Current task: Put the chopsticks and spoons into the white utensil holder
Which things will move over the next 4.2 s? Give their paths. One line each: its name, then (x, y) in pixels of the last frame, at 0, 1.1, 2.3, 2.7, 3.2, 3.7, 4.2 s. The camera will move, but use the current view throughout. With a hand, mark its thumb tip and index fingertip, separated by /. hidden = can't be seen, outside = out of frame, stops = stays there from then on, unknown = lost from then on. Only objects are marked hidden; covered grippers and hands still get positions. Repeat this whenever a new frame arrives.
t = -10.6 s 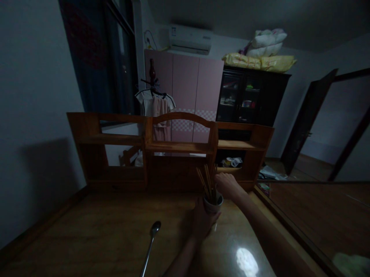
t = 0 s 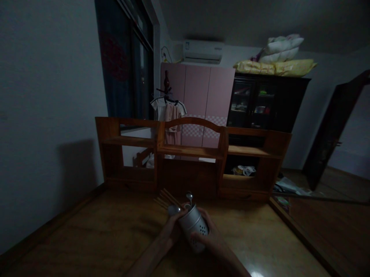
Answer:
white utensil holder: (194, 227) (192, 222) (195, 218) (195, 218) (196, 218) (199, 214) (196, 206)
bunch of chopsticks and spoons: (173, 206) (168, 209) (160, 209) (159, 211) (158, 213) (160, 217) (161, 220)
left hand: (187, 209)/(191, 205) (182, 207)/(183, 202) (160, 204)/(158, 198) (158, 203)/(158, 198) (158, 203)/(157, 199) (157, 202)/(159, 198) (160, 201)/(162, 198)
right hand: (194, 235)/(196, 210) (193, 237)/(195, 206) (196, 232)/(200, 204) (196, 232)/(200, 204) (197, 232)/(200, 204) (201, 226)/(208, 200) (193, 212)/(200, 196)

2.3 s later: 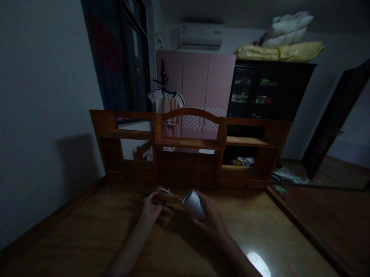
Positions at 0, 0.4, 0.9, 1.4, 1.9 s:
white utensil holder: (194, 205) (194, 205) (194, 206) (198, 203) (194, 195)
bunch of chopsticks and spoons: (160, 199) (159, 200) (159, 202) (161, 206) (161, 208)
right hand: (195, 218)/(198, 193) (194, 218)/(198, 193) (195, 218)/(198, 193) (199, 212)/(206, 189) (191, 201)/(198, 185)

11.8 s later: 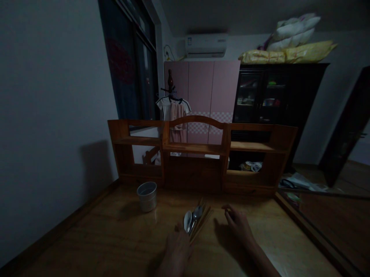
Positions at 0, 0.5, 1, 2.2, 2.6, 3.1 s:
white utensil holder: (147, 197) (147, 197) (152, 193) hidden (229, 203) (229, 203)
bunch of chopsticks and spoons: (193, 223) (193, 234) stops
left hand: (193, 244)/(186, 232) (166, 199)/(149, 185) (159, 191)/(146, 184) (191, 203)/(184, 218) (189, 205)/(192, 211) (195, 216)/(196, 214)

